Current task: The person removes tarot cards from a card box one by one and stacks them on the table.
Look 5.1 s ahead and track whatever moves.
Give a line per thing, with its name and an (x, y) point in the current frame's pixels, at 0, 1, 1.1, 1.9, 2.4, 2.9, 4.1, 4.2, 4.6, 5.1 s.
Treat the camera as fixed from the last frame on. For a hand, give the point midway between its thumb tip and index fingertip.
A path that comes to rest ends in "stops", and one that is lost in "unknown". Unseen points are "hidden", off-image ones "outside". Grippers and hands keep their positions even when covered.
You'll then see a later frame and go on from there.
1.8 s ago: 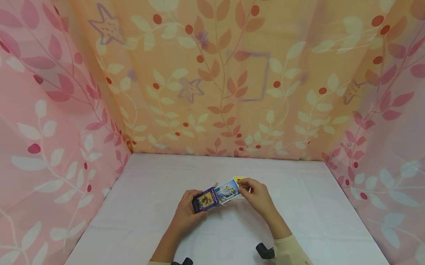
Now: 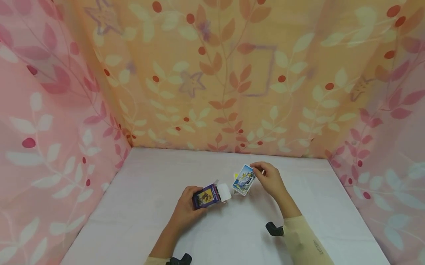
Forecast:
right hand: (253, 167) (245, 168) (244, 168) (243, 171) (242, 172) (241, 173) (240, 172) (239, 172) (238, 175) (233, 180)

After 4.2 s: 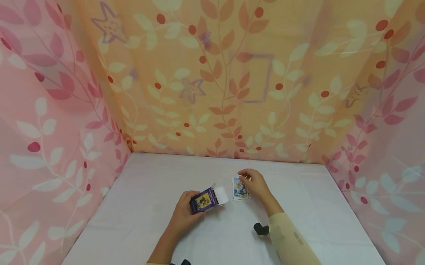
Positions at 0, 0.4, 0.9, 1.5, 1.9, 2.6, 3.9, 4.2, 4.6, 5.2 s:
right hand: (239, 176) (238, 179) (233, 184) (226, 191) (221, 194) (217, 198) (219, 198) (219, 197) (221, 196) (224, 194)

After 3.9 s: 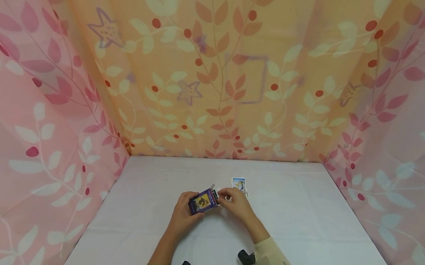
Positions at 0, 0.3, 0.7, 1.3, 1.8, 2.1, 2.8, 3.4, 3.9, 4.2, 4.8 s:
dark striped tarot card: (215, 195) (215, 194) (216, 195) (217, 195) (220, 194) (221, 193) (224, 191) (228, 190) (234, 186) (238, 186) (240, 187)
right hand: (217, 198) (218, 197) (219, 196) (223, 194) (228, 192) (230, 191) (235, 186) (240, 183) (245, 178) stops

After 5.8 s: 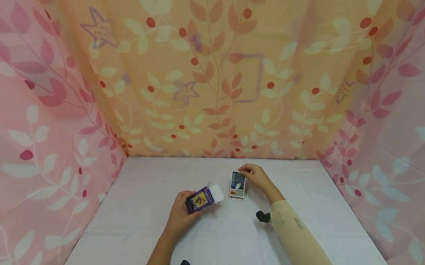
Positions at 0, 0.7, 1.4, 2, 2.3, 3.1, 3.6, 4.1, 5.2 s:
right hand: (240, 172) (239, 173) (237, 175) (237, 176) (237, 176) (237, 175) (240, 177) (239, 182) (223, 190)

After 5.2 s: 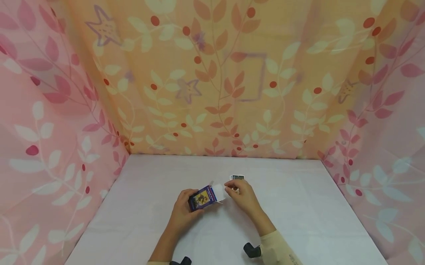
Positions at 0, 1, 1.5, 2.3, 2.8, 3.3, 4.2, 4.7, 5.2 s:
right hand: (225, 188) (217, 196) (216, 197) (216, 197) (215, 196) (218, 195) (223, 192) (227, 190) (230, 189)

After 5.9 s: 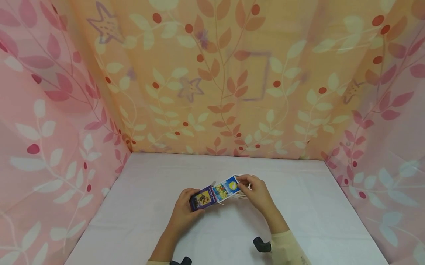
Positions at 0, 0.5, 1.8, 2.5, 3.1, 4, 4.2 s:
blue tarot card with yellow moon: (226, 189) (229, 186) (242, 180) (241, 180) stops
right hand: (237, 183) (241, 178) (248, 169) (245, 169) (244, 169) (241, 170) (241, 171)

